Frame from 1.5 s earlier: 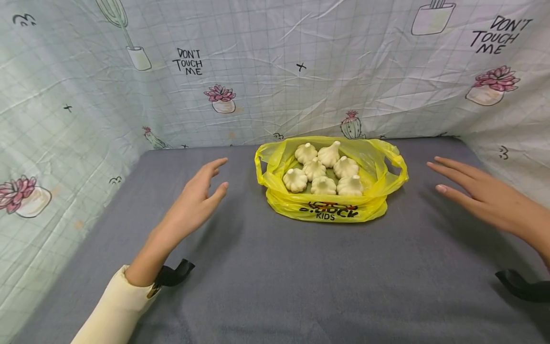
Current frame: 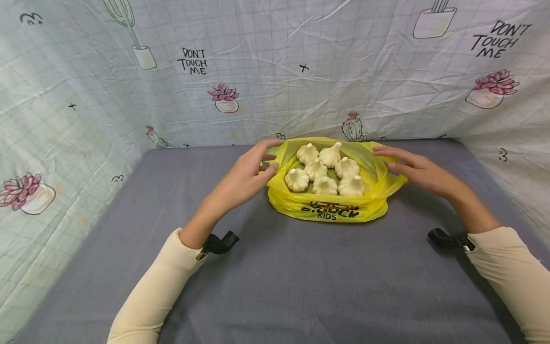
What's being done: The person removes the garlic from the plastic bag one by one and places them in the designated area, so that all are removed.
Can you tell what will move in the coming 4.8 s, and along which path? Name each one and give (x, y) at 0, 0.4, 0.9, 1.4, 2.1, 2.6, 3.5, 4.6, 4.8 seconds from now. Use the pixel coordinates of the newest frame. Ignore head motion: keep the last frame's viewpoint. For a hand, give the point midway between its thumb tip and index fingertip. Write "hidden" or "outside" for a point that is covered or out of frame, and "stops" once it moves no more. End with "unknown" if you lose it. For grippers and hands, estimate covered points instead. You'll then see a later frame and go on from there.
white garlic bulb: (297, 181) (297, 181) (297, 181) (297, 181) (298, 182) (298, 182) (296, 179) (264, 170) (258, 171)
left hand: (280, 152) (287, 159) (289, 157) (294, 167) (298, 174) (300, 174) (302, 175) (268, 165) (261, 166)
right hand: (380, 159) (379, 166) (377, 173) stops

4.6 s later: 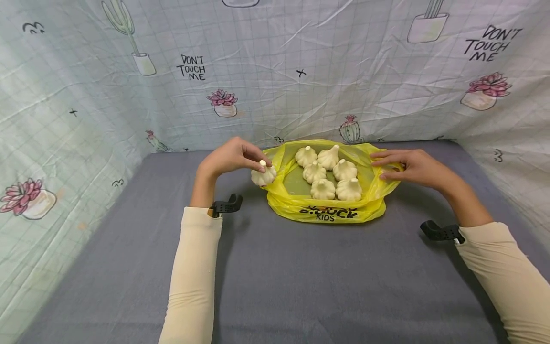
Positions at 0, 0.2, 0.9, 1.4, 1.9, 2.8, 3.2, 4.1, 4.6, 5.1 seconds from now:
white garlic bulb: (263, 174) (257, 175) (236, 176) (219, 177) (209, 173) (201, 163) (199, 168) stops
left hand: (267, 168) (260, 169) (237, 170) (223, 170) (213, 167) (200, 152) (197, 158) (200, 143) (240, 138) (280, 156)

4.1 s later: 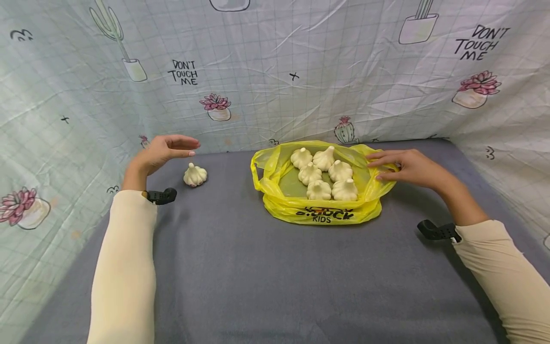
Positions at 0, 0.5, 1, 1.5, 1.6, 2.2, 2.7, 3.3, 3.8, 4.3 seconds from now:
left hand: (194, 148) (234, 142) (274, 159) (295, 171) (297, 172) (315, 179) (320, 186) (319, 190) (320, 193) (320, 195)

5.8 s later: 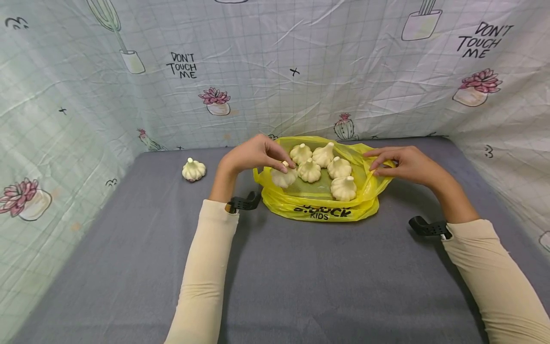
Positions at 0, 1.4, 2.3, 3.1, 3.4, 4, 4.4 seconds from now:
white garlic bulb: (284, 176) (228, 141) (222, 153) (218, 163) (215, 167) (221, 162) (221, 162)
left hand: (289, 169) (230, 128) (223, 142) (218, 150) (216, 154) (232, 142) (265, 146)

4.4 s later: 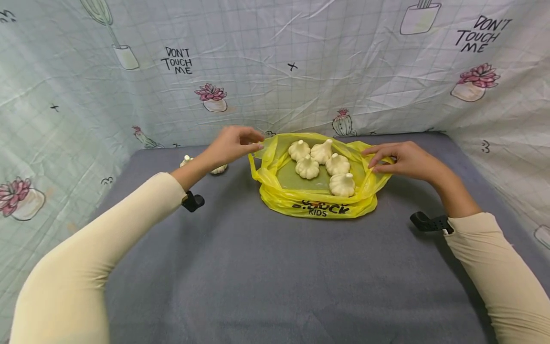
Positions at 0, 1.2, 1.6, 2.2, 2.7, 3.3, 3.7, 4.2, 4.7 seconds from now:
white garlic bulb: (307, 168) (307, 168) (307, 168) (305, 168) (305, 171) (302, 171) (299, 164) (289, 157) (281, 151)
left hand: (262, 143) (306, 154) (308, 157) (308, 160) (310, 163) (306, 162) (303, 156) (292, 146) (281, 140)

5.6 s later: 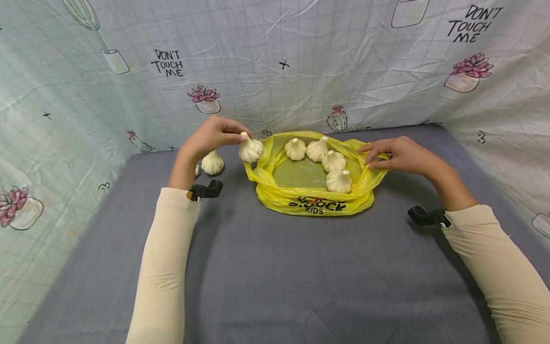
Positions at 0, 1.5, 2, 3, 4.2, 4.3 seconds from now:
white garlic bulb: (250, 149) (234, 154) (232, 158) (233, 162) stops
left hand: (246, 137) (231, 144) (230, 147) (232, 152) (235, 143) (242, 141)

